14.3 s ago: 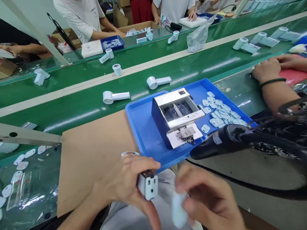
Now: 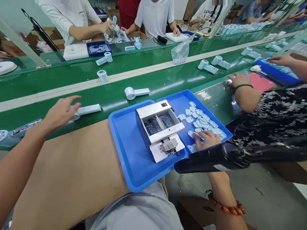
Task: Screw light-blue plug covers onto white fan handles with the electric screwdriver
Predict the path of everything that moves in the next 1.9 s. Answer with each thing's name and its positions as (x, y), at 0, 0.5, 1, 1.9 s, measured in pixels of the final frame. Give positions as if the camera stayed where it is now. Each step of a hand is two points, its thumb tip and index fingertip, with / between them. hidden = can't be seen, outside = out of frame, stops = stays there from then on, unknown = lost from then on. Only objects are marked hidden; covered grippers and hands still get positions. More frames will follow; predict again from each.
white fan handle: (17, 133) (23, 128) (101, 187) (119, 195)
light-blue plug cover: (198, 136) (183, 156) (142, 211) (133, 196)
left hand: (79, 103)/(78, 98) (53, 119)/(45, 115) (126, 195)/(110, 162) (142, 220)/(135, 179)

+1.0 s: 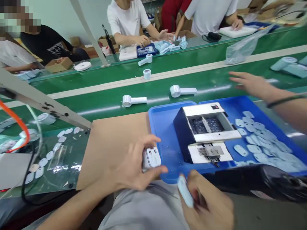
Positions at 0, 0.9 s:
white fan handle: (150, 158) (162, 171)
light-blue plug cover: (185, 192) (175, 177)
left hand: (169, 173)/(160, 142) (186, 198)/(177, 165)
right hand: (183, 179)/(197, 206) (185, 189)/(178, 197)

